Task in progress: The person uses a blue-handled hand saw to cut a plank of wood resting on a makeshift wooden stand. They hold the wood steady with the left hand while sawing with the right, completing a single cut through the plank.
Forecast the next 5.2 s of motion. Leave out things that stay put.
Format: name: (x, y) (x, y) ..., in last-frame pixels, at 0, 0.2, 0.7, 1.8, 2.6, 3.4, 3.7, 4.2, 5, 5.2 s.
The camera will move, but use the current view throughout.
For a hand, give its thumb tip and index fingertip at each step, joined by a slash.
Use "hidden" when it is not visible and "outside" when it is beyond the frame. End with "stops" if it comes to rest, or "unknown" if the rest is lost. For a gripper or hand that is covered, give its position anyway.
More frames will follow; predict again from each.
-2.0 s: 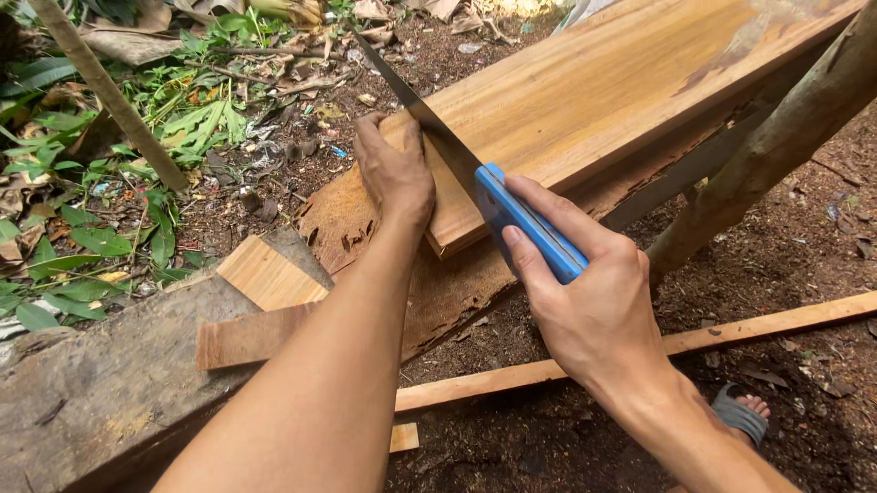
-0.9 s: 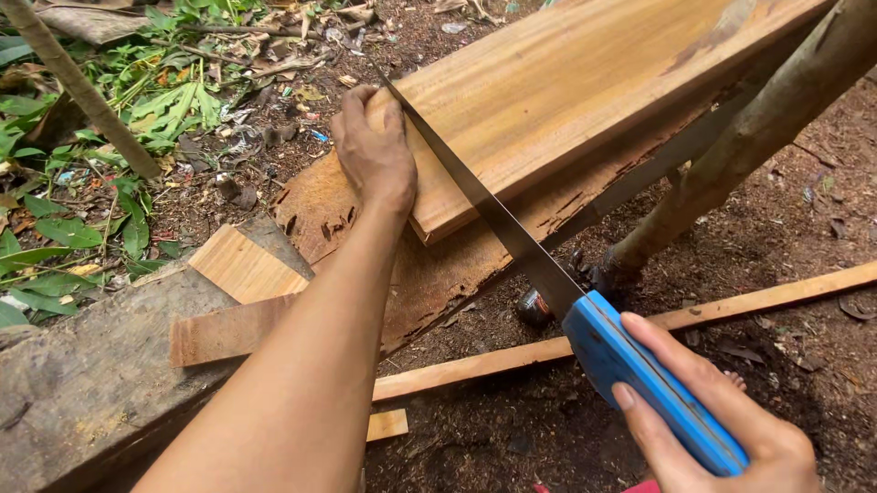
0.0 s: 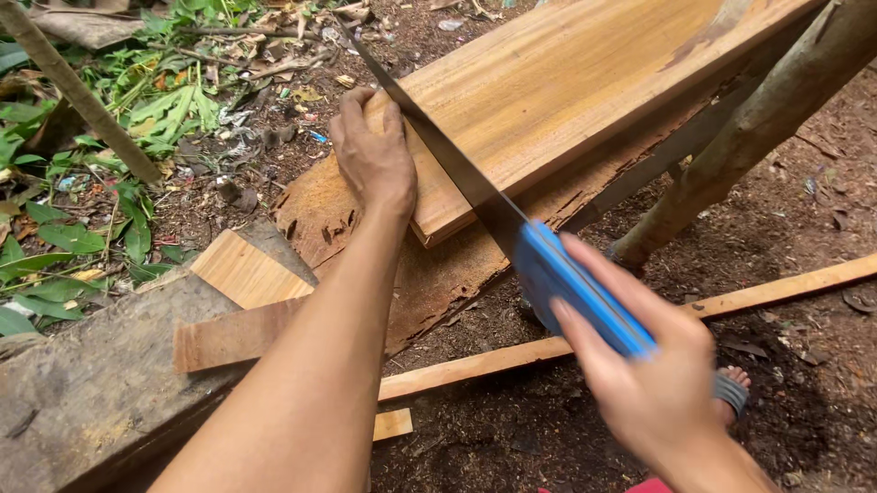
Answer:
blue-handled hand saw: (511, 233) (459, 168) (528, 248) (534, 245) (531, 228) (552, 229) (550, 233) (559, 237) (578, 251) (580, 262)
wide light-brown wooden plank: (592, 79) (586, 74) (584, 85) (583, 83) (595, 66) (605, 77) (602, 78) (603, 68) (611, 64) (616, 67)
left hand: (391, 102)/(375, 93) (390, 104)/(374, 94) (393, 106)/(378, 97) (396, 100)/(349, 95) (434, 150)/(344, 114) (412, 134)/(343, 124) (385, 141)/(379, 130) (386, 136)/(380, 121) (397, 124)/(351, 74) (397, 127)/(357, 70)
right hand: (560, 316)/(572, 242) (507, 247)/(515, 175) (574, 333)/(587, 259) (595, 336)/(614, 260) (587, 315)/(607, 258) (589, 314)/(602, 281) (586, 321)/(603, 274) (587, 327)/(605, 282) (614, 340)/(627, 303) (614, 350)/(627, 319)

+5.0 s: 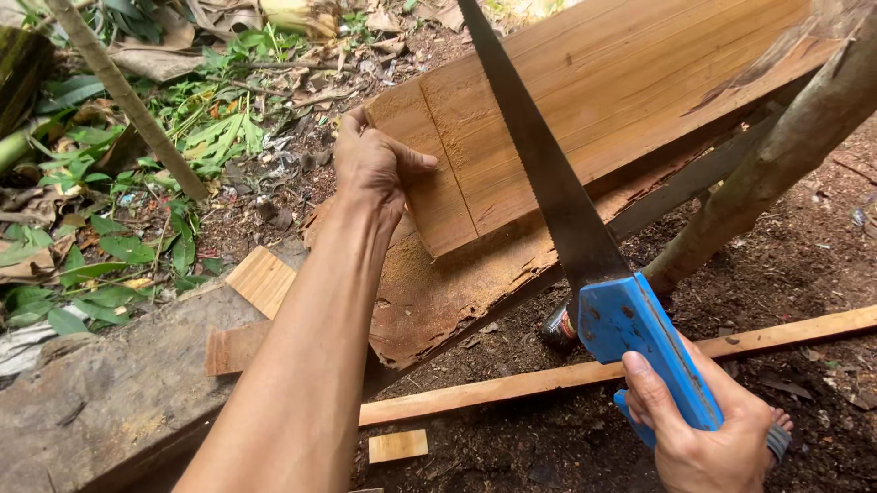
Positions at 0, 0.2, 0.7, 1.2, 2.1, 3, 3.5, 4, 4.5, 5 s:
blue-handled hand saw: (599, 266) (602, 276) (597, 275) (596, 277) (583, 261) (551, 260) (545, 254) (540, 262) (521, 242) (469, 181)
wide light-brown wooden plank: (628, 79) (632, 83) (630, 83) (633, 81) (633, 87) (607, 97) (607, 101) (606, 110) (604, 106) (592, 96)
left hand: (418, 146)/(376, 101) (418, 148)/(382, 97) (420, 155)/(382, 106) (423, 155)/(385, 110) (415, 152)/(395, 132) (423, 146)/(395, 176) (381, 150)/(381, 168) (411, 154)/(396, 137) (409, 138)/(399, 134) (395, 115)/(386, 115)
right hand: (636, 357)/(652, 319) (637, 367)/(653, 336) (633, 368)/(645, 332) (629, 369)/(642, 330) (614, 355)/(634, 307) (603, 359)/(618, 302) (598, 352)/(617, 286) (592, 348)/(602, 278) (559, 317)/(563, 239) (494, 253)/(504, 170)

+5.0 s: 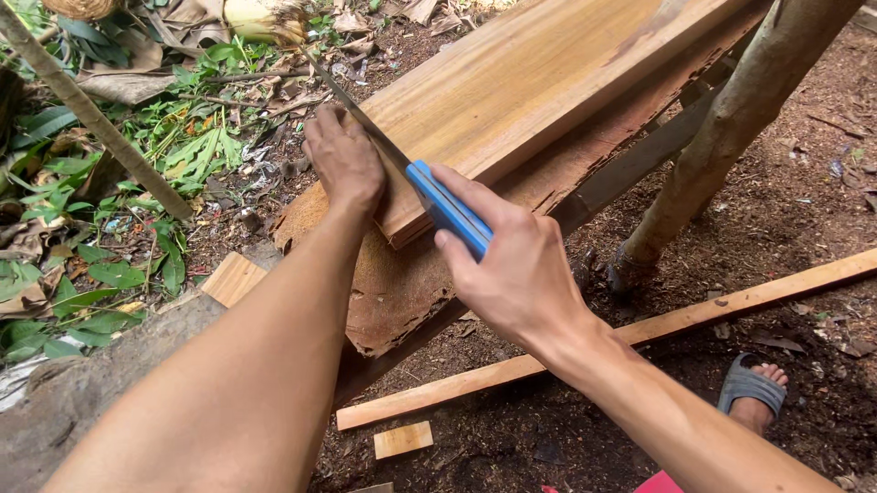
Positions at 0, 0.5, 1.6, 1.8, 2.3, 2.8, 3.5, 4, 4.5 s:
blue-handled hand saw: (410, 170) (408, 172) (489, 256) (422, 183) (462, 226) (417, 178) (472, 236) (438, 207) (434, 186)
right hand: (440, 237)/(442, 157) (456, 241)/(448, 215) (533, 333)/(529, 290) (473, 262)/(469, 260) (501, 298)/(493, 277) (464, 251)/(455, 256) (527, 319)/(523, 283) (498, 293)/(492, 255) (491, 272)/(482, 269)

